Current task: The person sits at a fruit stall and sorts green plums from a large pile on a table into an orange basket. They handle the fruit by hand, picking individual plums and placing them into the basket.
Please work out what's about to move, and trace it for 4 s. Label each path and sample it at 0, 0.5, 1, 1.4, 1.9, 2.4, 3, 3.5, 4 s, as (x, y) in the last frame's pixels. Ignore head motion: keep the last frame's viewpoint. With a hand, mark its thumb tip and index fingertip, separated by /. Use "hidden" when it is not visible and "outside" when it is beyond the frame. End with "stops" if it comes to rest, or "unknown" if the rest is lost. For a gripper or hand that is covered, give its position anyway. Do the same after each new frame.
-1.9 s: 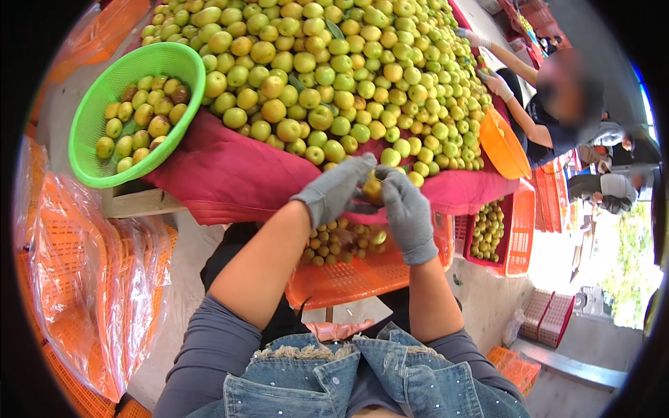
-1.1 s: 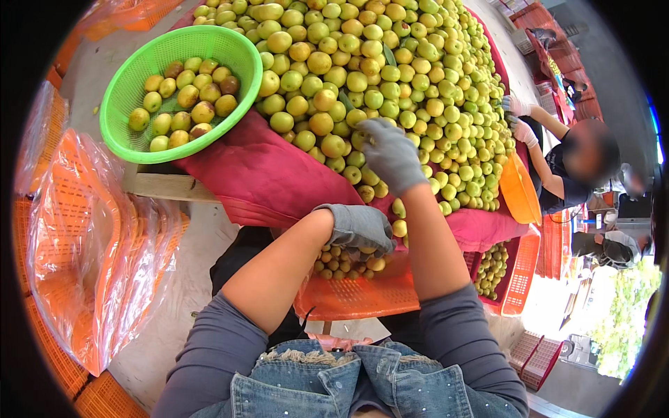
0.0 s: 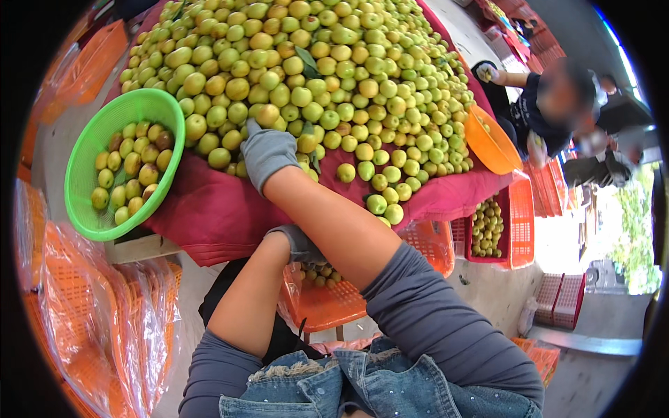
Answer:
green plum: hidden hidden hidden hidden hidden (473, 239) (479, 284) hidden hidden
yellow plum: hidden hidden hidden hidden hidden (317, 253) (308, 247) (316, 240) (223, 164)
left hand: (335, 254)/(328, 261) (346, 261)/(334, 264) (345, 261)/(332, 265) (350, 260)/(335, 263) (337, 257)/(326, 260) (338, 251)/(328, 255) (324, 227)/(317, 242) (327, 200)/(325, 238) (210, 145)/(217, 139)
right hand: (245, 146)/(255, 133) (373, 204)/(350, 184) (395, 129)/(388, 105) (405, 156)/(401, 151) (368, 125)/(379, 119) (466, 233)/(469, 232) (494, 284)/(489, 273) (501, 239)/(494, 234) (408, 238)/(404, 232)

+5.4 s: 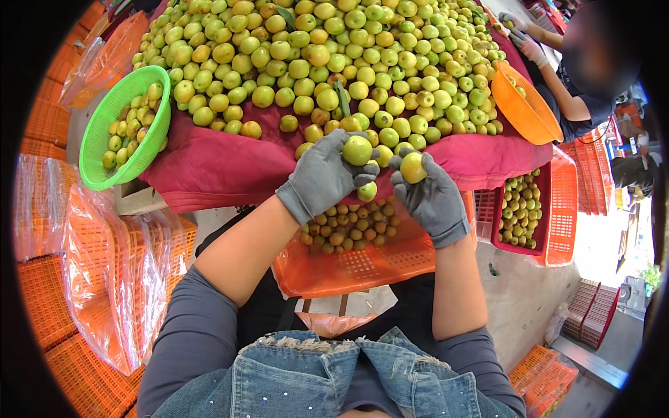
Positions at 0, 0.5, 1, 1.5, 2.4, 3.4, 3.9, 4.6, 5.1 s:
left hand: (340, 128)/(367, 134) (311, 130)/(304, 127) (323, 151)/(319, 150) (325, 151)/(324, 145) (355, 188)/(357, 179) (113, 121)/(131, 94) (231, 60)/(226, 51) (309, 70)/(301, 72) (325, 97)/(319, 86)
right hand: (429, 155)/(408, 151) (393, 155)/(390, 146) (362, 167)/(373, 161) (344, 170)/(348, 149) (365, 173)/(373, 162) (347, 185)/(348, 173) (418, 159)/(437, 157) (405, 179)/(417, 174) (409, 180)/(418, 181)

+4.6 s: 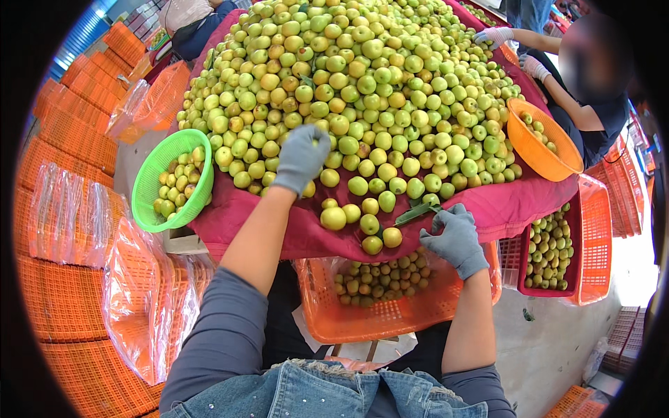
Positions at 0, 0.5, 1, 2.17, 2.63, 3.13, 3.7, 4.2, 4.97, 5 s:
yellow-green plum: hidden hidden hidden (349, 259) (339, 225) hidden hidden hidden hidden hidden
yellow-green plum: hidden hidden hidden hidden (370, 248) (411, 232) (525, 253) hidden hidden hidden
left hand: (331, 139)/(325, 140) (350, 161)/(344, 149) (358, 188)/(372, 183) (345, 224)/(361, 217) (317, 214)/(334, 215) (233, 199)/(230, 192) (254, 217)/(253, 217) (317, 211)/(314, 203) (304, 228)/(304, 226) (304, 231)/(304, 228)
right hand: (423, 236)/(435, 230) (428, 237)/(437, 237) (369, 224)/(380, 191) (360, 247)/(352, 218) (355, 254)/(357, 242) (410, 208)/(404, 213) (539, 247)/(534, 243) (583, 214)/(577, 206) (196, 160)/(193, 161) (198, 161)/(194, 162)

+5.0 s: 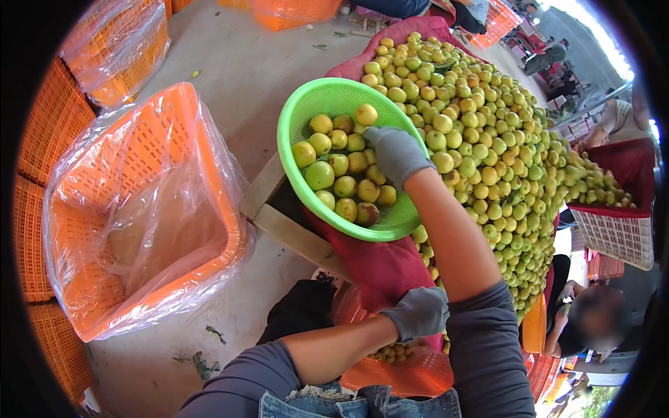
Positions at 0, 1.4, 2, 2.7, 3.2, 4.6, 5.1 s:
pair of yellow-green plums: hidden (379, 133) (461, 382) hidden hidden hidden hidden
left hand: (442, 317)/(438, 311) (432, 317)/(442, 297) (453, 287)/(452, 283) (462, 272)/(459, 260) (450, 324)/(451, 308) (445, 324)/(447, 302) (467, 314)/(465, 308)
right hand: (382, 150)/(370, 139) (364, 153)/(363, 140) (473, 376)/(469, 369) (497, 351)/(494, 346) (446, 336)/(455, 330) (437, 345)/(441, 336) (486, 366)/(472, 351)

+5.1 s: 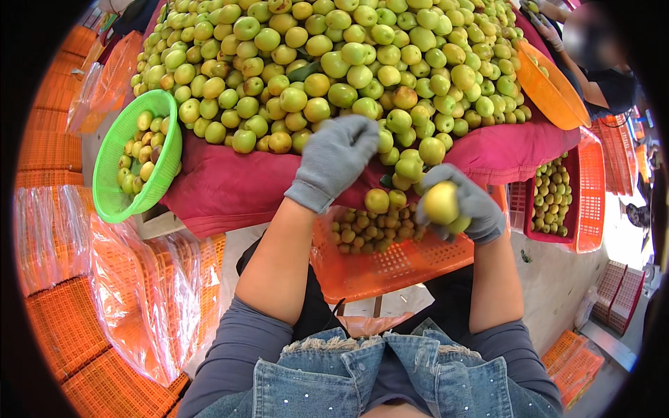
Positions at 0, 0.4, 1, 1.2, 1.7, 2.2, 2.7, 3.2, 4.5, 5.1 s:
bunch of large green plums: (445, 206) (464, 140) (438, 191) (449, 166) (445, 166) (521, 193) (595, 229) hidden hidden hidden
large yellow-green plum: hidden hidden hidden hidden (390, 143) (508, 174) hidden hidden hidden hidden
left hand: (374, 141)/(372, 135) (403, 159)/(391, 121) (367, 116)/(367, 103) (360, 103)/(354, 73) (389, 115)/(396, 110) (384, 110)/(404, 104) (294, 120)/(307, 100) (347, 144)/(346, 135) (382, 210)/(376, 203) (381, 195)/(374, 191)
right hand: (454, 200)/(421, 185) (452, 137)/(464, 120) (425, 195)/(418, 176) (446, 162)/(433, 142) (470, 137)/(424, 141) (550, 188)/(528, 172) (597, 239)/(591, 228) (443, 45)/(458, 35) (346, 82)/(337, 65) (528, 201)/(525, 187)

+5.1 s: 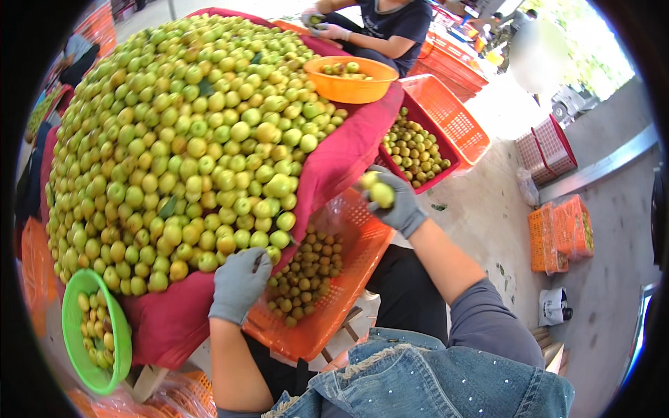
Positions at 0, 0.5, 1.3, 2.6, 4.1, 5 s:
pair of green plums: (376, 189) (451, 136) hidden hidden hidden hidden
left hand: (270, 259)/(266, 259) (250, 239)/(249, 242) (156, 260)/(146, 249) (269, 245)/(242, 230) (252, 240)/(248, 239) (227, 249)/(223, 226)
right hand: (383, 175)/(375, 167) (433, 128)/(425, 127) (184, 222)/(177, 211) (294, 242)/(269, 224) (298, 237)/(283, 225) (286, 224)/(264, 219)

